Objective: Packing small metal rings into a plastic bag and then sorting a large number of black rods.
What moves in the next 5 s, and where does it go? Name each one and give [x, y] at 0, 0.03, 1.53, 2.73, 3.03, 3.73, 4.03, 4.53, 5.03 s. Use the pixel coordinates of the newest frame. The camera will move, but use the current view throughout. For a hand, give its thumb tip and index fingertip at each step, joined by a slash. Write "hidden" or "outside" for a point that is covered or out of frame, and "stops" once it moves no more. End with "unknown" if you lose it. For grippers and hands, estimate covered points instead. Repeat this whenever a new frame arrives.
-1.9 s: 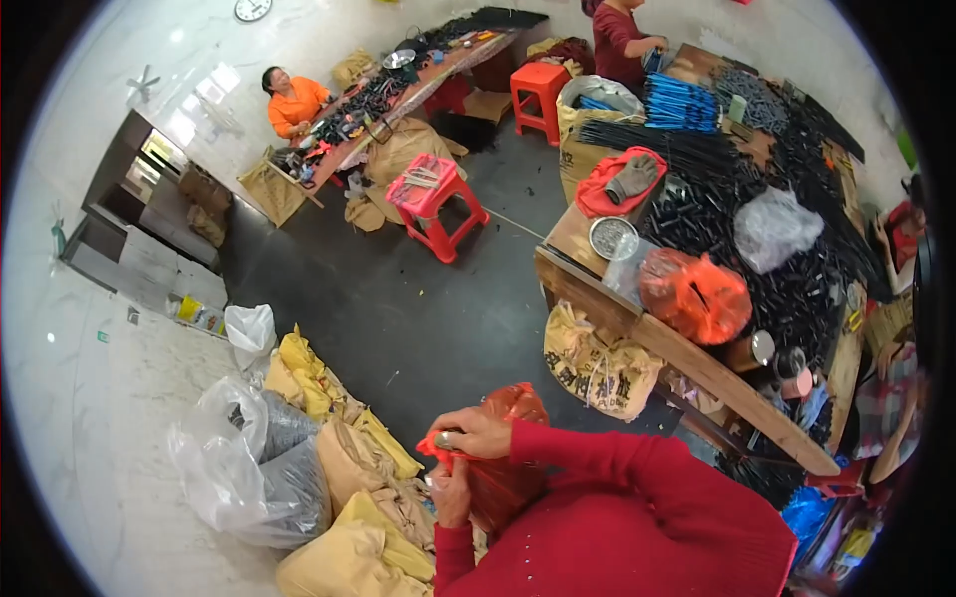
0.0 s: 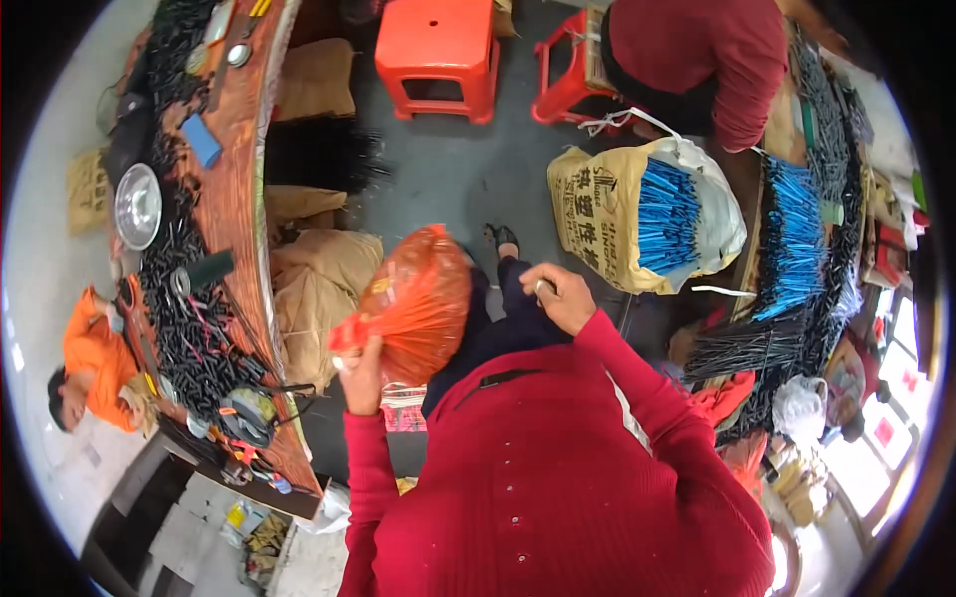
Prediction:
orange plastic bag: [414, 306] [401, 302] [268, 128] [166, 193] [166, 183] [124, 192] [126, 206] [152, 200] [151, 206]
left hand: [380, 334]/[377, 318] [364, 332]/[359, 317] [240, 162]/[243, 158] [160, 208]/[158, 213] [159, 203]/[156, 210] [118, 216]/[116, 215] [120, 223]/[117, 217] [144, 218]/[137, 225] [149, 211]/[145, 215]
right hand: [537, 281]/[525, 277] [539, 286]/[528, 282] [424, 51]/[420, 53] [223, 88]/[225, 94] [171, 124]/[172, 130] [171, 163]/[169, 168] [185, 158]/[190, 155] [190, 162]/[195, 158] [140, 194]/[137, 194]

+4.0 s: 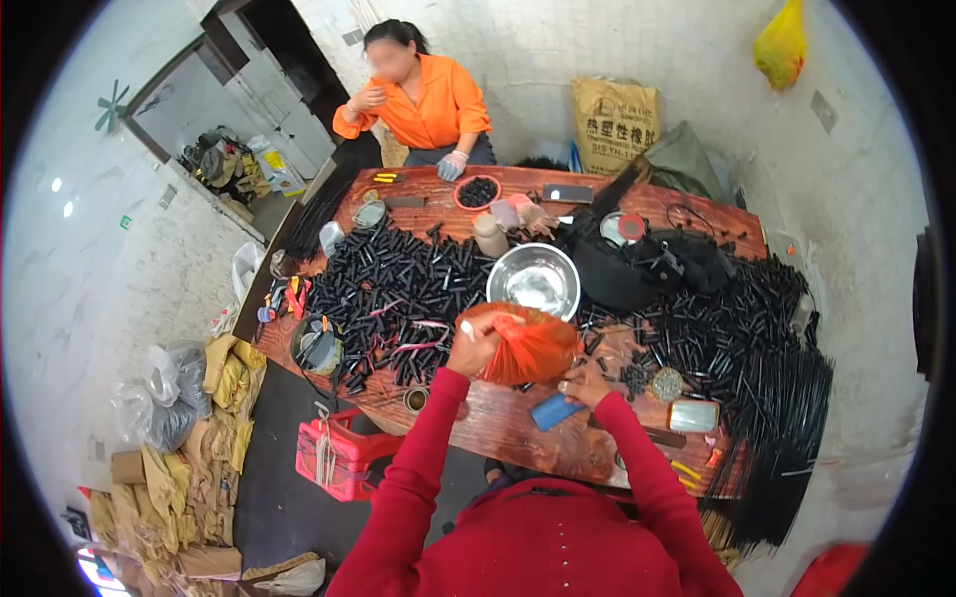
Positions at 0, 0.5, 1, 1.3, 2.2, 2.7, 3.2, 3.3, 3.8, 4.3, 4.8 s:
orange plastic bag: [523, 345] [526, 355] [519, 354] [519, 360] [520, 363] [527, 361] [522, 365] stops
left hand: [509, 330]/[519, 322] [514, 334]/[511, 318] [519, 340]/[519, 329] [522, 345]/[523, 335] [512, 332]/[512, 335] [523, 327]/[526, 324] [517, 345]/[516, 334] [517, 346]/[517, 337] [509, 349]/[511, 348] [508, 346]/[510, 342] [513, 345]/[514, 351]
right hand: [562, 383]/[565, 379] [560, 374]/[567, 367] [537, 346]/[542, 332] [529, 344]/[534, 333] [526, 337]/[523, 337] [527, 349]/[521, 332] [519, 355]/[523, 348] [519, 356]/[524, 348] [520, 357]/[527, 348] stops

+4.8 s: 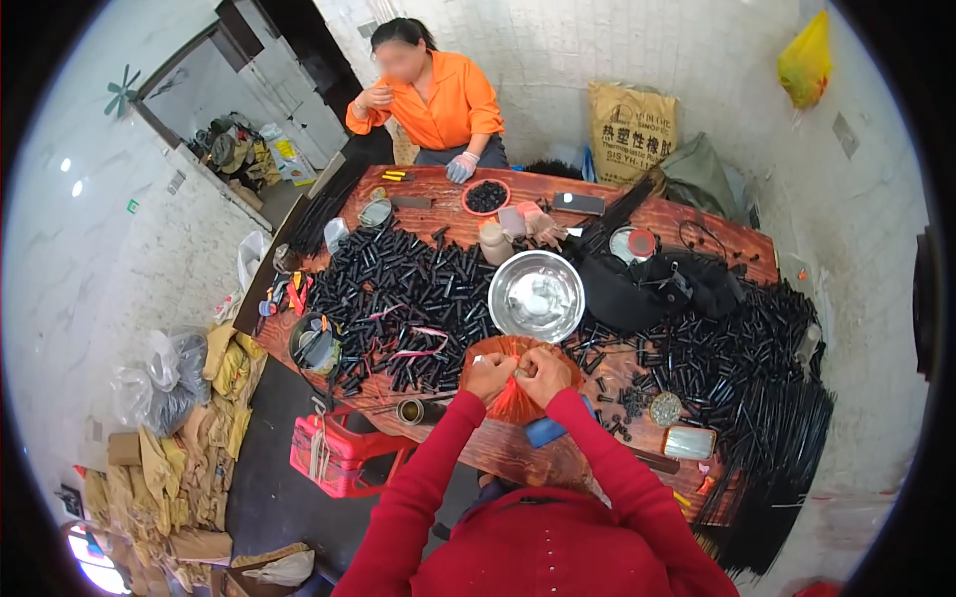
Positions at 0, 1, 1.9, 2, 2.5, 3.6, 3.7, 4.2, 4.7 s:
right hand: [519, 373]/[529, 365] [520, 370]/[529, 365] [517, 377]/[529, 370] [517, 376]/[528, 371] [518, 380]/[524, 376] [530, 379]/[532, 370] [531, 377]/[532, 370] [538, 378]/[533, 373] [538, 372]/[531, 367]

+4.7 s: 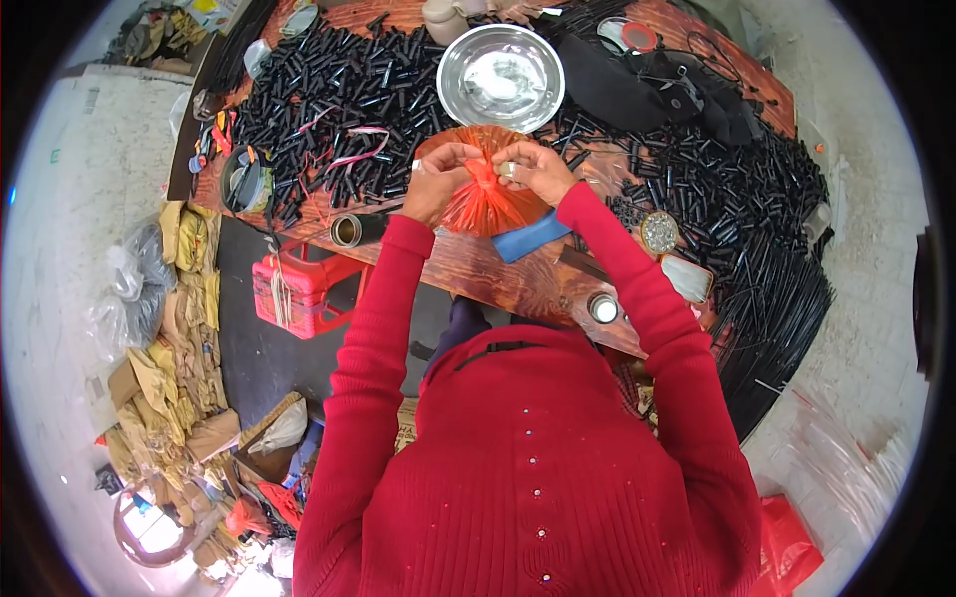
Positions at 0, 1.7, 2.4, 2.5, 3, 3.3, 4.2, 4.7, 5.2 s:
orange plastic bag: [482, 185] [482, 186] [482, 186] [486, 184] [495, 183] [503, 178] [483, 189] [479, 171] [517, 165]
left hand: [475, 169]/[477, 156] [472, 159]/[474, 161] [471, 158]/[465, 152] [466, 158]/[462, 152] [491, 176]/[478, 148] [491, 168]/[483, 159] [488, 157]/[482, 153] [448, 132]/[448, 124] [445, 102]/[446, 82]
right hand: [504, 167]/[494, 160] [491, 168]/[489, 150] [496, 168]/[496, 157] [507, 153]/[506, 150] [477, 114]/[465, 112] [518, 112]/[511, 94] [497, 180]/[509, 139] [464, 155]/[472, 138] [565, 109]/[558, 96]

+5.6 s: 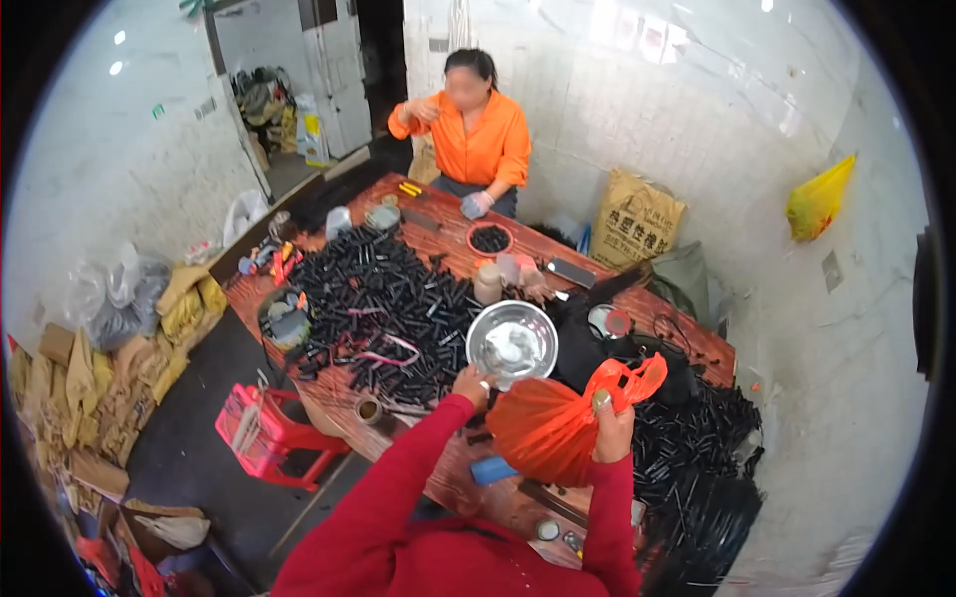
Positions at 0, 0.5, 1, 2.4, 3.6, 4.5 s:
orange plastic bag: [556, 425] [552, 399] [479, 415] [467, 402] [460, 416] [468, 415]
steel bowl: [512, 345] [515, 359] [509, 372] stops
left hand: [488, 391]/[495, 378] [507, 406]/[510, 394] [487, 428]/[486, 403] [442, 396]/[439, 383] [421, 424]/[434, 414] [452, 430]/[451, 413]
right hand: [600, 391]/[594, 388] [605, 375]/[602, 366] [559, 371]/[539, 354] [506, 415]/[491, 408] [500, 383]/[484, 376] [497, 393]/[482, 387]

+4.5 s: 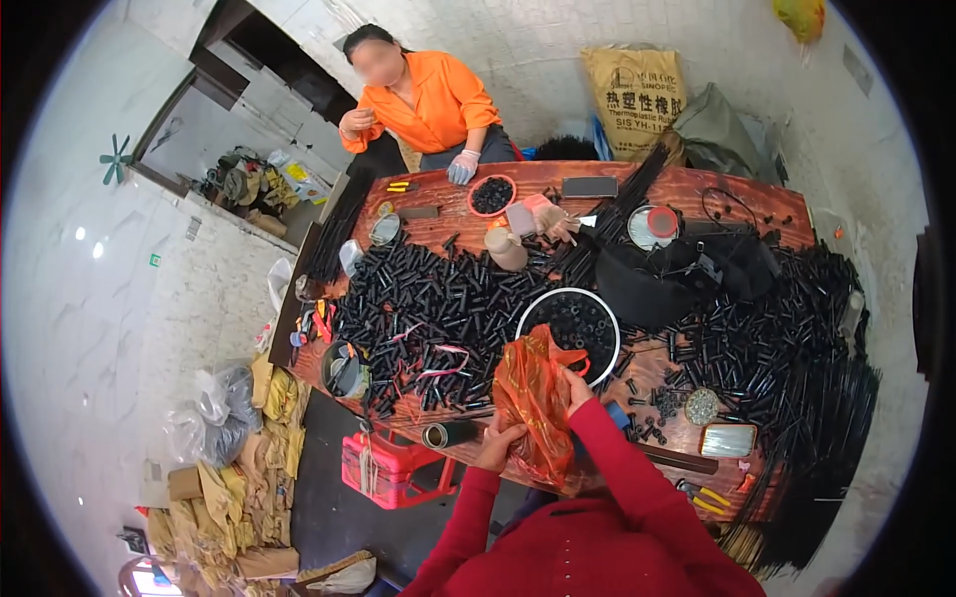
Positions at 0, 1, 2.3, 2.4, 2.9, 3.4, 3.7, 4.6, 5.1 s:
orange plastic bag: [536, 400] [531, 419] [540, 423] [541, 423] [541, 424] [536, 425] [536, 425] [536, 420] [548, 420]
left hand: [522, 426]/[518, 405] [562, 366]/[534, 354] [515, 383]/[514, 373] [509, 383]/[508, 373] [510, 387]/[511, 376] [494, 395]/[497, 383] [491, 396]/[496, 384] [489, 395]/[495, 383] [521, 402]/[507, 367]
right hand: [560, 364]/[543, 363] [556, 383]/[558, 372] [571, 362]/[574, 377] [567, 364]/[576, 374] [564, 374]/[571, 374] [575, 370]/[576, 365] [573, 366]/[574, 370] [586, 351]/[585, 360] [582, 344]/[586, 345]

